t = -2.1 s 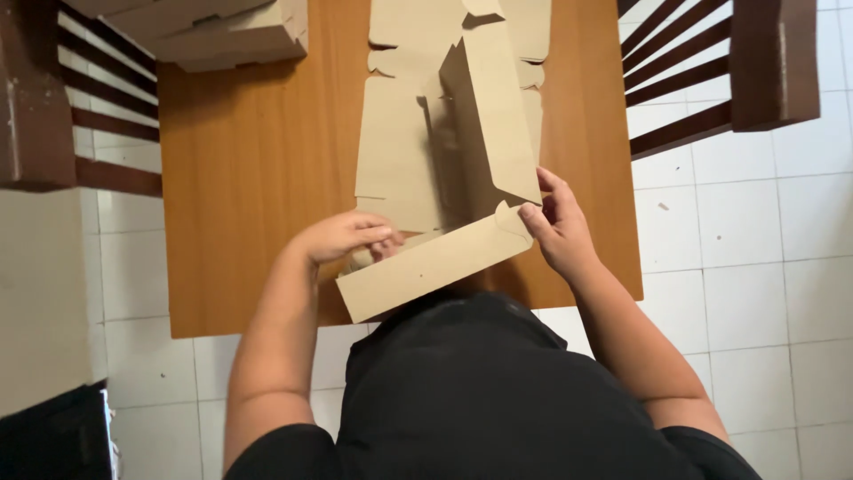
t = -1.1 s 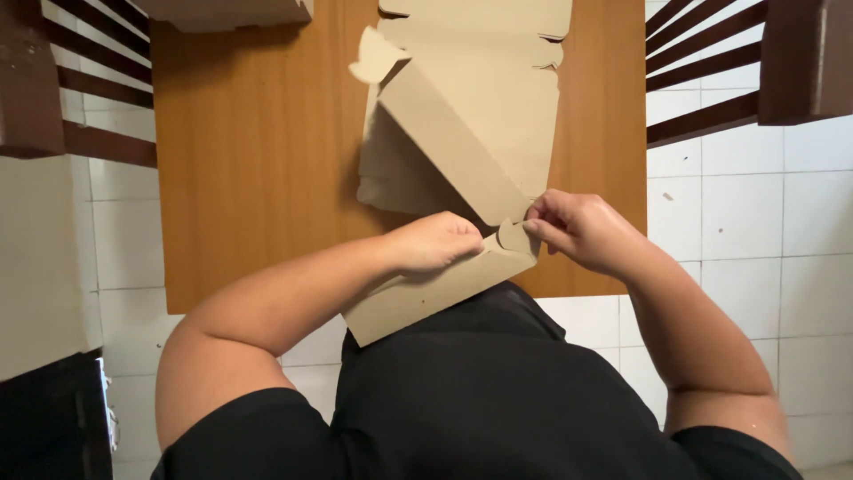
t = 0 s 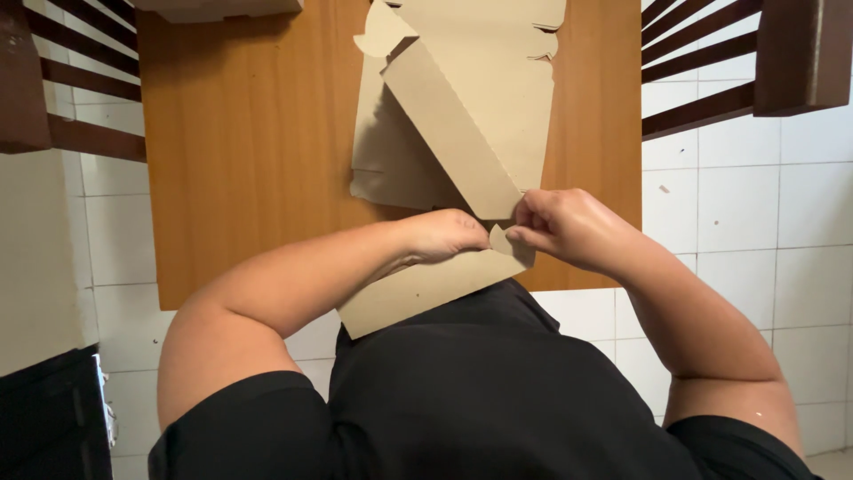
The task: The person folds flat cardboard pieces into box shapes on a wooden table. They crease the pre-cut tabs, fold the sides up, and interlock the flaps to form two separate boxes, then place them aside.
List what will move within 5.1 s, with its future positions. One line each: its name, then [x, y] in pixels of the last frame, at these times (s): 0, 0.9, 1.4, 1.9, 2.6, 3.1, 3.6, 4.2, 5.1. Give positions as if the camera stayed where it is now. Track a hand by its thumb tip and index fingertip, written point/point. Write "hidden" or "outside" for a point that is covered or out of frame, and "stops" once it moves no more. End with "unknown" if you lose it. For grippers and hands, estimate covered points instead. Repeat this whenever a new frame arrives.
folded cardboard pizza box: [446, 207] [442, 212] [443, 207] [420, 205] [420, 222] [431, 240] [421, 237] [492, 165] [567, 208]
left hand: [486, 243]/[488, 253] [454, 273]/[449, 278] [465, 254]/[453, 253] [443, 184]/[414, 168] [463, 240]/[448, 243] [479, 259]/[472, 271] [471, 271]/[476, 269] [338, 120]/[352, 110] [453, 225]/[453, 204]
right hand: [518, 241]/[523, 232] [504, 264]/[507, 258] [500, 260]/[505, 253] [441, 308]/[428, 267] [558, 203]/[561, 202] [531, 252]/[534, 247] [529, 264]/[537, 257] [689, 241]/[627, 181] [510, 255]/[522, 241]

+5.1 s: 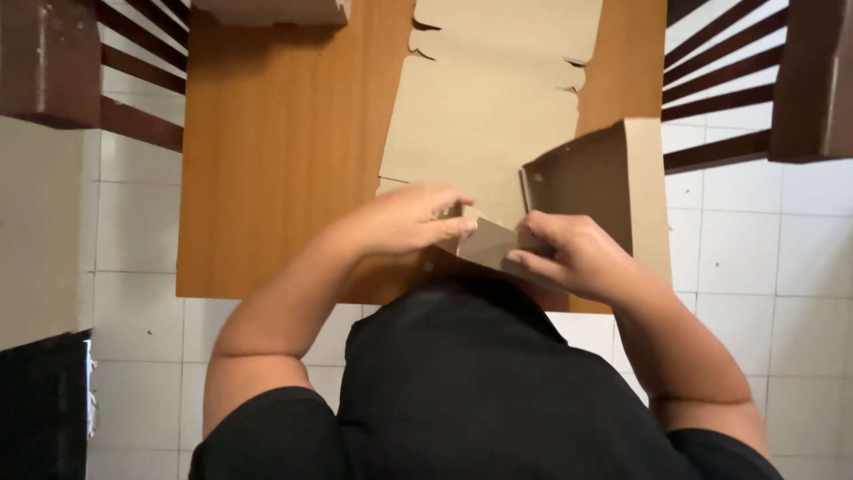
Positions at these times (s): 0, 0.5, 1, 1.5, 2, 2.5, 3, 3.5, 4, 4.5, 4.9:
folded cardboard pizza box: [573, 220] [576, 230] [565, 233] [560, 240] [553, 243] [552, 203] [500, 124] [460, 126] [451, 167] [448, 169] [450, 174]
left hand: [463, 229]/[463, 210] [451, 244]/[445, 247] [464, 242]/[452, 240] [462, 253]/[448, 248] [465, 278]/[449, 273] [467, 208]/[444, 153] [452, 131]/[405, 74] [400, 66]/[384, 8] [351, 204]/[379, 148] [362, 225]/[367, 194] [403, 230]/[381, 228]
right hand: [515, 263]/[528, 250] [515, 251]/[525, 260] [517, 254]/[530, 275] [503, 258]/[509, 279] [496, 268]/[509, 284] [510, 237]/[522, 228] [452, 220]/[437, 187] [535, 145]/[568, 113] [529, 188]/[530, 146] [526, 210]/[524, 178] [507, 221]/[515, 223]

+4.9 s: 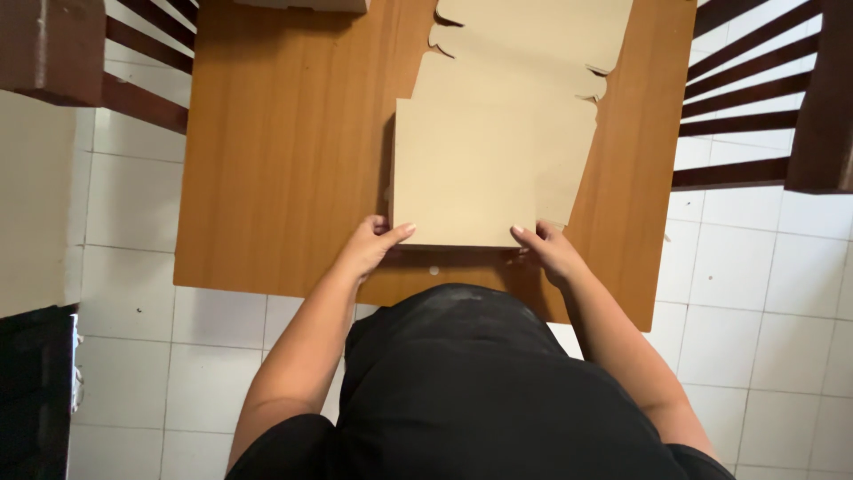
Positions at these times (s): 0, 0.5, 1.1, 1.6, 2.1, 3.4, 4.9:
folded cardboard pizza box: [464, 173] [464, 177] [453, 162] outside outside hidden hidden
flat die-cut cardboard box blank: [517, 64] [517, 64] [517, 64] [517, 64] [517, 64] [533, 91] [518, 96]
left hand: [412, 226]/[388, 220] [408, 230]/[387, 225] [377, 220]/[358, 201] [343, 100]/[350, 110] outside [445, 244]/[412, 187] [433, 231]/[424, 181]
right hand: [516, 227]/[522, 228] [515, 233]/[521, 230] [501, 240]/[507, 228] [469, 163]/[468, 122] [480, 198]/[469, 196] [575, 232]/[593, 225] [541, 237]/[561, 226]

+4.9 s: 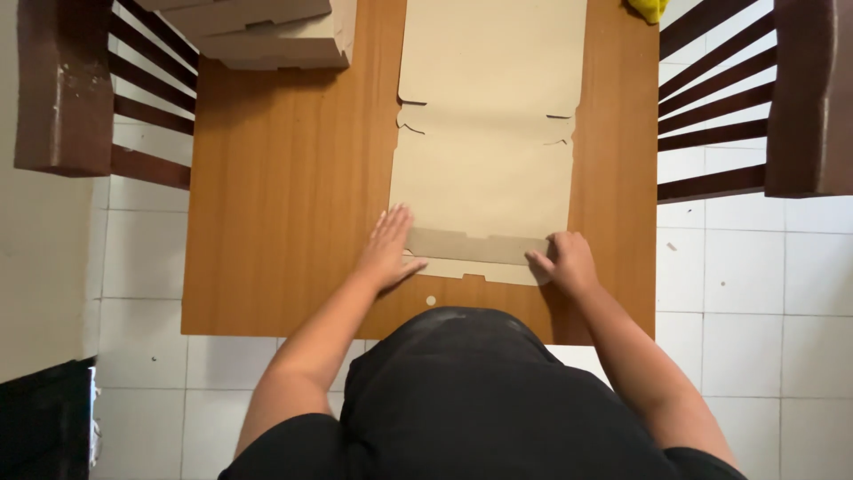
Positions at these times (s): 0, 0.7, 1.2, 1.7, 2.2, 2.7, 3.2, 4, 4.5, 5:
flat die-cut cardboard box blank: [485, 127] [494, 185] [480, 199] [481, 197] [491, 189] [502, 161] [494, 172] [494, 172] [490, 176] [500, 157]
left hand: [424, 260]/[411, 214] [399, 190]/[390, 177] [475, 251]/[457, 208] [490, 270]/[478, 223] [404, 226]/[387, 201] [423, 220]/[408, 203] [432, 215]/[391, 179] [460, 226]/[446, 193] [517, 266]/[523, 229] [511, 215]/[530, 196]
right hand: [532, 256]/[551, 243] [576, 257]/[584, 230] [541, 231]/[548, 229] [541, 232]/[551, 238] [570, 226]/[572, 238] [621, 176]/[609, 179] [544, 242]/[560, 230] [533, 238]/[554, 230] [532, 243]/[552, 232] [633, 215]/[632, 205]

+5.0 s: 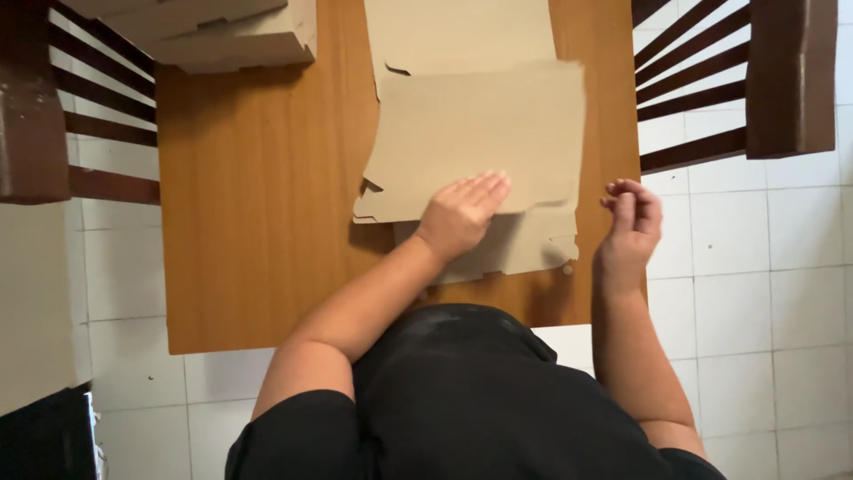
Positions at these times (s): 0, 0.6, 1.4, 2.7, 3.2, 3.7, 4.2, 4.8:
flat die-cut cardboard box blank: [473, 144] [451, 140] [483, 131] [472, 113] [465, 112] stops
left hand: [493, 202]/[511, 180] [342, 132]/[371, 138] [437, 204]/[407, 174] [459, 226]/[452, 192] [466, 218]/[450, 213] [454, 229]/[440, 234] [423, 264]/[419, 233] [381, 273]/[383, 257]
right hand: [617, 192]/[615, 182] [545, 164]/[551, 143] [556, 159]/[565, 158] [481, 219]/[494, 190] [513, 244]/[540, 189] [523, 257]/[530, 246] [525, 238]/[548, 223] [535, 244]/[547, 224]

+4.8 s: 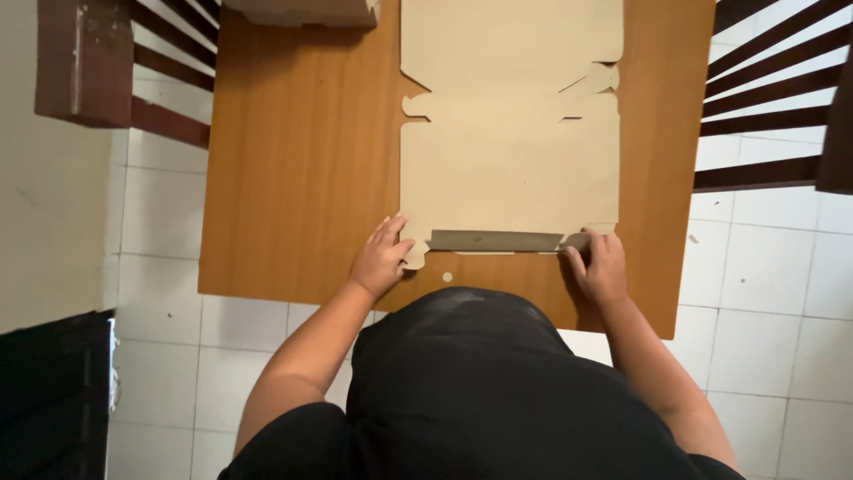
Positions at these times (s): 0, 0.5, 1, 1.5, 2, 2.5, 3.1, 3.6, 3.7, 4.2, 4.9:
flat die-cut cardboard box blank: [510, 109] [509, 116] [504, 127] [550, 180] [558, 207] [525, 176] [528, 172] [524, 157] [523, 158] [522, 158] [484, 162]
left hand: [408, 260]/[412, 244] [418, 242]/[417, 222] [477, 245]/[466, 188] [526, 259]/[521, 247] [449, 280]/[461, 280] [383, 244]/[389, 232] [387, 274]/[387, 242] [426, 210]/[404, 208] [436, 206]/[414, 193] [412, 207]/[397, 176] [431, 190]/[411, 198]
right hand: [568, 251]/[583, 233] [566, 258]/[582, 252] [566, 264]/[572, 263] [558, 271]/[555, 225] [657, 222]/[661, 208] [529, 248]/[523, 224] [488, 258]/[484, 233] [477, 216]/[493, 212] [468, 209]/[485, 201] [483, 204]/[494, 170] [489, 239]/[486, 219]

